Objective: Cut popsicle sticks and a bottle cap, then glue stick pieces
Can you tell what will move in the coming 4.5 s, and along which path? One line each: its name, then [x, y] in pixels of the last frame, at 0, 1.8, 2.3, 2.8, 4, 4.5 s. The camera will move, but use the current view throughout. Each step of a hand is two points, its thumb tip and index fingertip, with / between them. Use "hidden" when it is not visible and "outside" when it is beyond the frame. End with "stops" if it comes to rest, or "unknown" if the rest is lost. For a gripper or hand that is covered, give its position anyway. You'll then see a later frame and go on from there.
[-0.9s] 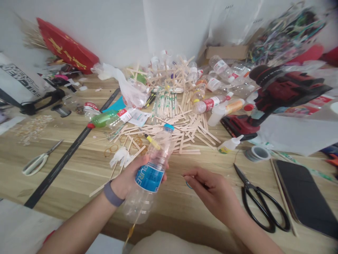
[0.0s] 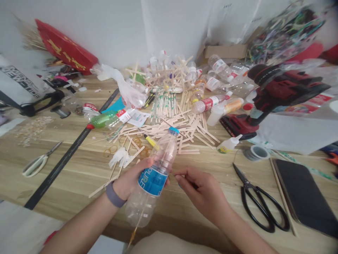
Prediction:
clear bottle toy with blue label and skewer: [153, 180] [124, 165] [129, 170] [137, 176] [163, 159] [162, 160]
left hand: [153, 158]/[167, 162] [120, 148]/[140, 146] [124, 152]/[145, 151] [130, 154]/[160, 153] [152, 147]/[162, 143] [151, 147]/[160, 143]

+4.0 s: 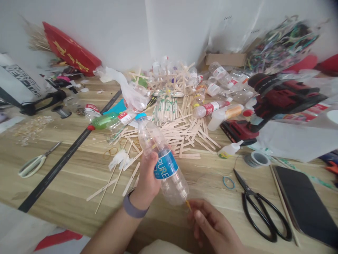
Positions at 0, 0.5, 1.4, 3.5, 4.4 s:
left hand: [155, 151]/[164, 146] [154, 150]/[162, 146] [158, 149]/[166, 146] [160, 150]/[170, 147] [162, 150]/[169, 148]
right hand: [194, 207]/[189, 212] [192, 212]/[188, 221] [181, 227]/[192, 230] [188, 219]/[188, 235] unknown

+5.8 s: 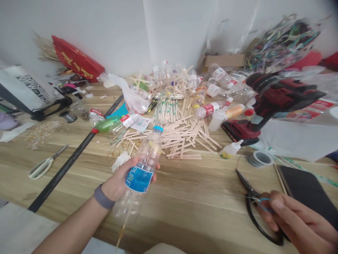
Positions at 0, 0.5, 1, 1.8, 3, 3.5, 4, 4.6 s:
clear bottle toy with blue label and skewer: [139, 179] [143, 182] [156, 185] [144, 175] [141, 170] [137, 172] [140, 169] [156, 175]
small blue pull ring on a string: [263, 204] [248, 207] [190, 188] [213, 189] hidden hidden [229, 205] [204, 179]
left hand: [139, 157]/[156, 159] [144, 161]/[158, 162] [159, 163]/[172, 166] [145, 156]/[161, 159] [142, 151]/[155, 154] [137, 153]/[150, 154] [139, 150]/[155, 152] [158, 154]/[176, 155]
right hand: [264, 199]/[268, 218] [252, 202]/[257, 226] [186, 182]/[194, 199] [215, 186]/[220, 207] unknown

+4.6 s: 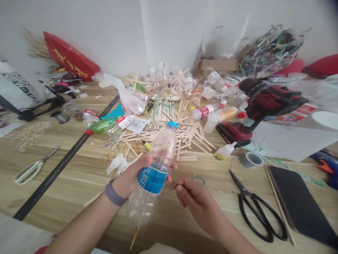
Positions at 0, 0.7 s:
clear bottle toy with blue label and skewer: [152, 179] [146, 166]
left hand: [154, 157]/[172, 158] [144, 147]/[160, 151]
right hand: [176, 185]/[170, 193] [209, 190]/[202, 193]

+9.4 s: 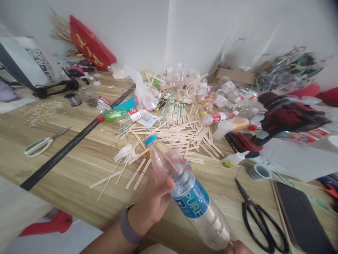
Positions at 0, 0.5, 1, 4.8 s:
clear bottle toy with blue label and skewer: [189, 196] [190, 216] [179, 175] hidden
clear bottle with red and white label: [133, 117] [133, 117] [133, 117] [125, 109]
left hand: [175, 180]/[178, 155] [162, 194]/[180, 163] [208, 175]/[197, 135] [140, 124]/[139, 119]

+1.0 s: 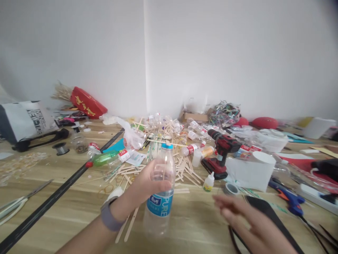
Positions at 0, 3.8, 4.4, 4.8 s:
clear bottle with red and white label: [123, 157] [120, 154] [140, 154] [179, 199]
left hand: [173, 186]/[169, 165] [130, 164]/[129, 159] [141, 155]/[141, 153] [171, 229]/[172, 197]
right hand: [219, 217]/[212, 206] [173, 234]/[178, 247] unknown

